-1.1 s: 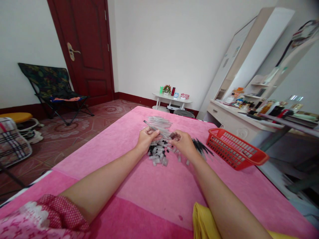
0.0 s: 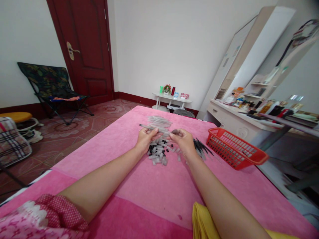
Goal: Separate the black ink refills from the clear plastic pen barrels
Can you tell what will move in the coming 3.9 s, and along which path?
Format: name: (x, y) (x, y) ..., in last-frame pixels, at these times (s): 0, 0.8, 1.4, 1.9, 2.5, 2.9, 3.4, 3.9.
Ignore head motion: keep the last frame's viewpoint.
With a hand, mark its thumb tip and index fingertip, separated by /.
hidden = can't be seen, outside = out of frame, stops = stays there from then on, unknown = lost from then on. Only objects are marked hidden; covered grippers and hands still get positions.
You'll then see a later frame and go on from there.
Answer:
clear pen with black refill: (159, 130) (160, 132) (161, 132) (217, 122) hidden hidden hidden hidden
left hand: (159, 129)/(156, 129) (163, 134)/(157, 132) (166, 136)/(160, 134) (158, 131)/(158, 133) (154, 132)/(156, 128) (153, 136)/(156, 133) (159, 134)/(161, 128) (163, 133)/(163, 133)
right hand: (170, 134)/(173, 133) (169, 136)/(171, 136) (168, 138)/(170, 139) (227, 125)/(227, 125) (194, 133)/(192, 132) (182, 141)/(178, 140) (176, 139)/(174, 139) (171, 139)/(169, 139)

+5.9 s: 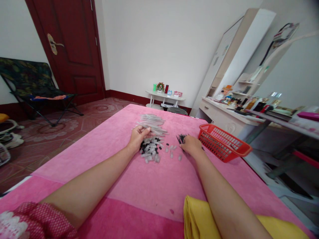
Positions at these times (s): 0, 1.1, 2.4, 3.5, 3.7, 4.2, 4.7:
black ink refill: hidden (165, 132) (161, 131) (157, 131) hidden hidden hidden
left hand: (151, 128)/(149, 129) (143, 124)/(141, 126) (149, 126)/(146, 128) (154, 130)/(153, 129) stops
right hand: (182, 145)/(184, 143) (173, 137)/(171, 137) (166, 136)/(164, 134) (165, 133)/(164, 135) (166, 130)/(165, 137) (165, 132)/(165, 138) (164, 133)/(166, 136)

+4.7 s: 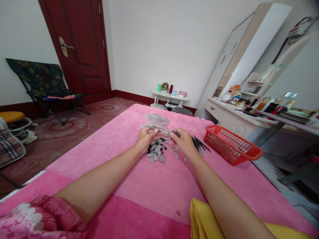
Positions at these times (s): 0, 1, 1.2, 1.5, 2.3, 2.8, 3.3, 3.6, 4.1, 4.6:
clear plastic pen barrel: (159, 130) (160, 130) (160, 130) (160, 129) (162, 132) (166, 133) (166, 134) (166, 135) (167, 136) (173, 133)
left hand: (160, 130)/(158, 129) (161, 132)/(159, 130) (160, 131)/(158, 129) (159, 128)/(159, 127) (162, 134)/(164, 132) (164, 135)/(166, 134) (164, 136)/(166, 137) (165, 136)/(164, 143) (164, 137)/(164, 137) (162, 133)/(164, 127)

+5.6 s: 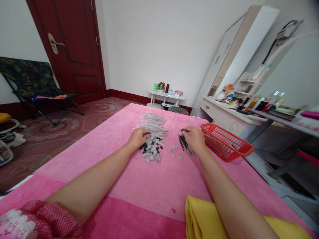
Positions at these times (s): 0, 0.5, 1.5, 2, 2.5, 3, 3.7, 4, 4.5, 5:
clear plastic pen barrel: hidden (157, 131) (154, 131) (153, 132) (154, 132) (154, 132) (155, 134) (158, 137) (153, 126) (150, 126)
black ink refill: hidden hidden hidden hidden hidden hidden (170, 137) (167, 138) (158, 123) hidden
left hand: (148, 136)/(151, 133) (151, 132)/(155, 131) (151, 134)/(155, 131) (152, 134)/(156, 132) (152, 135)/(156, 132) (153, 135)/(157, 133) (154, 137)/(158, 134) (156, 138)/(161, 136) (150, 130)/(153, 127) (149, 129)/(151, 126)
right hand: (184, 131)/(182, 131) (170, 136)/(168, 131) (167, 147)/(160, 143) (160, 151)/(159, 149) (181, 140)/(182, 140) (185, 141)/(183, 142) (178, 139)/(174, 138) (175, 138)/(172, 137) (178, 128)/(177, 124) (161, 151)/(160, 150)

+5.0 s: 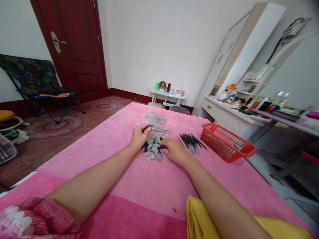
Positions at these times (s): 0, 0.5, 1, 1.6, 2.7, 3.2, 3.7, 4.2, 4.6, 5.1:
clear plastic pen barrel: (152, 125) (152, 129) (153, 130) (155, 133) (157, 135) stops
left hand: (151, 128)/(153, 125) (154, 131)/(156, 129) (155, 133)/(158, 130) (156, 135)/(160, 132) (158, 137)/(162, 135) stops

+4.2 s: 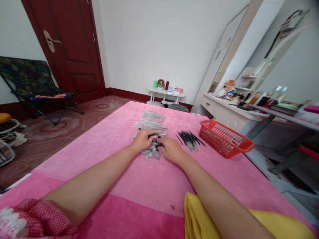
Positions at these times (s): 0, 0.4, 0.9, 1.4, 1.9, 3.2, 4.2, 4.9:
right hand: (163, 147)/(159, 145) (162, 147)/(158, 144) (163, 146)/(158, 144) (162, 147)/(158, 143) (163, 147)/(158, 144) (162, 146)/(158, 143) (172, 132)/(172, 130) (169, 135)/(169, 133)

